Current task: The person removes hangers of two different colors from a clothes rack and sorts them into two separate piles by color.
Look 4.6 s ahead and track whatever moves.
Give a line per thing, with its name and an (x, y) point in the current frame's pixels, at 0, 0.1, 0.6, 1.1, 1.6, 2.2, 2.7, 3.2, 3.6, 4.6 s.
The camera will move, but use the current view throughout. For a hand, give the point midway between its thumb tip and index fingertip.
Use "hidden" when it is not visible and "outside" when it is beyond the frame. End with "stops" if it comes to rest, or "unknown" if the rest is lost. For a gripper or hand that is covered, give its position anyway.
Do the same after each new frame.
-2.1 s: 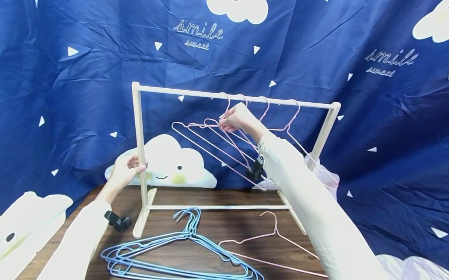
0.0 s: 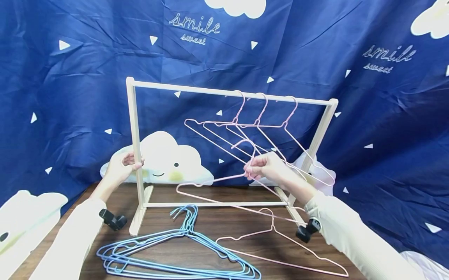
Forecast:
pink wire hanger: (247, 189) (249, 195) (256, 223) (271, 230) (277, 236) (275, 242) stops
right hand: (250, 171) (252, 177) (256, 202) (274, 209) (281, 215) (283, 225) (281, 228) (278, 222) (255, 196) (244, 121)

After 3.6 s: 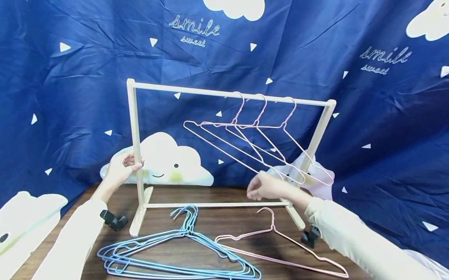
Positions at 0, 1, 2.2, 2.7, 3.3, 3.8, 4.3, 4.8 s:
pink wire hanger: (234, 138) (235, 139) (234, 137) (244, 140) (257, 188) (267, 219) (273, 231) (274, 236)
right hand: (254, 196) (244, 121) (237, 118) (248, 120) (259, 170) (267, 198) (275, 210) (279, 222)

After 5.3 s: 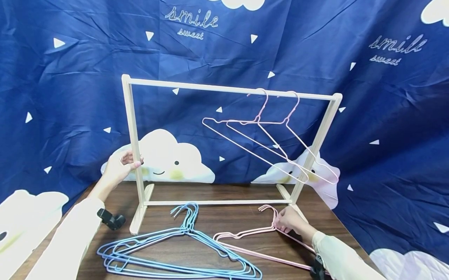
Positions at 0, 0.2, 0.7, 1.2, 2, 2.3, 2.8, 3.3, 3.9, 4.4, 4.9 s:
pink wire hanger: (257, 136) (257, 136) (257, 136) (257, 136) (257, 136) (257, 136) (257, 132) (267, 152) (274, 209) (276, 228) (276, 234)
right hand: (282, 225) (282, 225) (270, 213) (263, 139) (264, 119) (260, 119) (262, 113) (273, 132) (276, 188) (279, 208) (278, 215)

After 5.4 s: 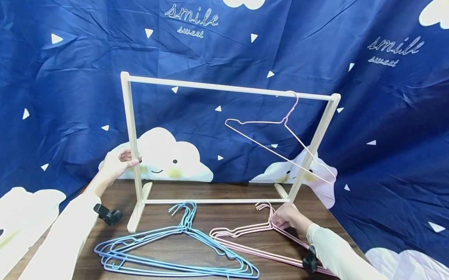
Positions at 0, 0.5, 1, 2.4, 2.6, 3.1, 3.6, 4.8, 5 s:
pink wire hanger: (283, 136) (283, 136) (283, 136) (283, 137) (282, 136) (283, 134) (284, 142) (272, 231) (273, 231)
right hand: (276, 222) (276, 222) (276, 203) (287, 121) (286, 121) (287, 114) (291, 120) (275, 206) (276, 208)

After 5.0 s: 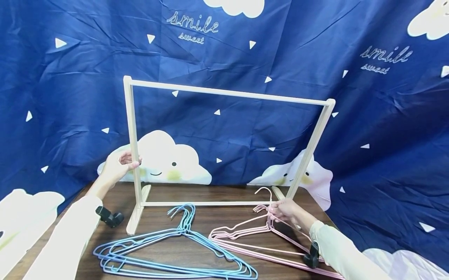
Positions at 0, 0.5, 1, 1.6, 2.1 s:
right hand: (273, 210) (275, 220) (276, 217) (275, 222) unknown

